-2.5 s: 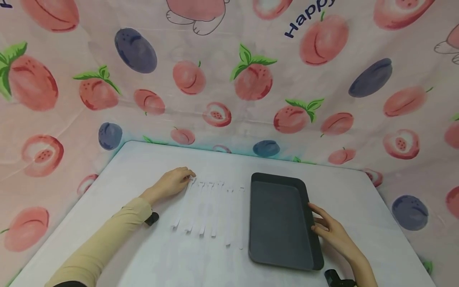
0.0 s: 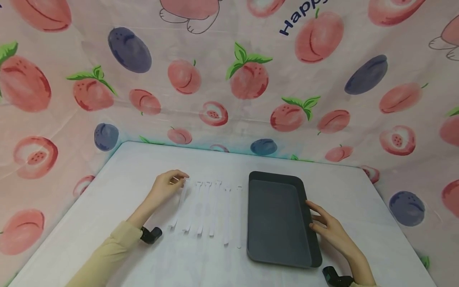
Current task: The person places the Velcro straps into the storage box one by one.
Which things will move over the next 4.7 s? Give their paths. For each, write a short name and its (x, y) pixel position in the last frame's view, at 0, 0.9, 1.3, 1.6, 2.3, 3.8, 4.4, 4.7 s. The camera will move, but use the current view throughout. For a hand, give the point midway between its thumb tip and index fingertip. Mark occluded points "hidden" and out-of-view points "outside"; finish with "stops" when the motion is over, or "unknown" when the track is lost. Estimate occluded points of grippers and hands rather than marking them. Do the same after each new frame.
white Velcro strap: (180, 204) (179, 207) (178, 208) (177, 209) (176, 210) (173, 216) (176, 224) (182, 220)
left hand: (188, 178) (187, 183) (181, 182) (179, 182) (178, 183) (180, 185) (183, 187) (189, 189)

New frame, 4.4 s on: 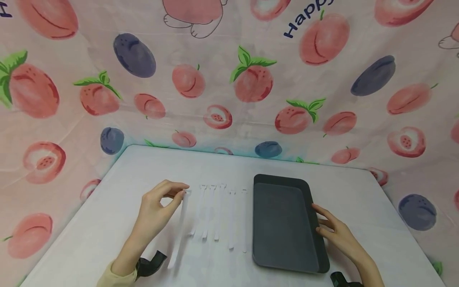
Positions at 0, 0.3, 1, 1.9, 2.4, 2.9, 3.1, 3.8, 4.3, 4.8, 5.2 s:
white Velcro strap: (181, 229) (187, 225) (207, 229) (236, 215) (252, 211) (267, 213) (273, 211) (292, 209) (298, 210) (301, 214) (303, 218)
left hand: (187, 191) (193, 193) (217, 191) (249, 180) (264, 174) (278, 173) (283, 173) (297, 169) (300, 171) (300, 178) (301, 184)

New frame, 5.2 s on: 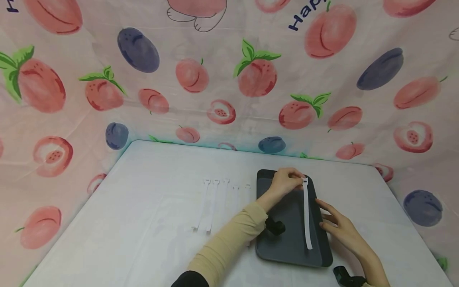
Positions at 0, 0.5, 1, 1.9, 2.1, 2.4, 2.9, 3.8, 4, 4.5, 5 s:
left hand: (304, 180) (304, 184) (308, 184) (305, 189) (305, 190) (305, 189) (304, 188) (309, 182) (310, 181) (304, 183) (291, 187)

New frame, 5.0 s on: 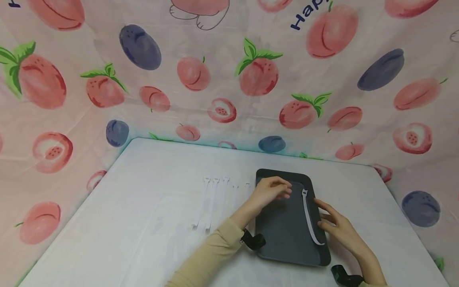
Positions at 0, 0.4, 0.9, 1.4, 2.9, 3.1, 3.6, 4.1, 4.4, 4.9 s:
left hand: (291, 186) (275, 188) (258, 187) (242, 183) (203, 174) (202, 173) (202, 173) (206, 172) stops

